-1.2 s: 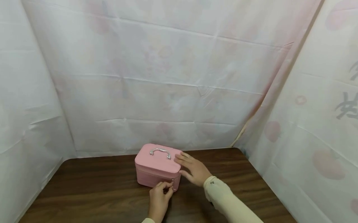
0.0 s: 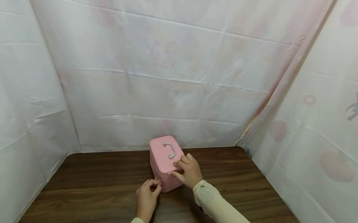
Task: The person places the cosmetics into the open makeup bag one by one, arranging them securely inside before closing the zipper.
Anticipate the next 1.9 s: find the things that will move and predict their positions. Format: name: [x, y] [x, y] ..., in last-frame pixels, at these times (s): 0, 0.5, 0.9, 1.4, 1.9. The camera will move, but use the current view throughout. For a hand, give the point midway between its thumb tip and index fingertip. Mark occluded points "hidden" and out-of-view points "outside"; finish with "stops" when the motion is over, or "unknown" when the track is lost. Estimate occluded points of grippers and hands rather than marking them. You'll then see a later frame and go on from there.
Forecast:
left hand: [159, 186] [165, 189] stops
right hand: [171, 172] [170, 172] [170, 169] [177, 166] [173, 168]

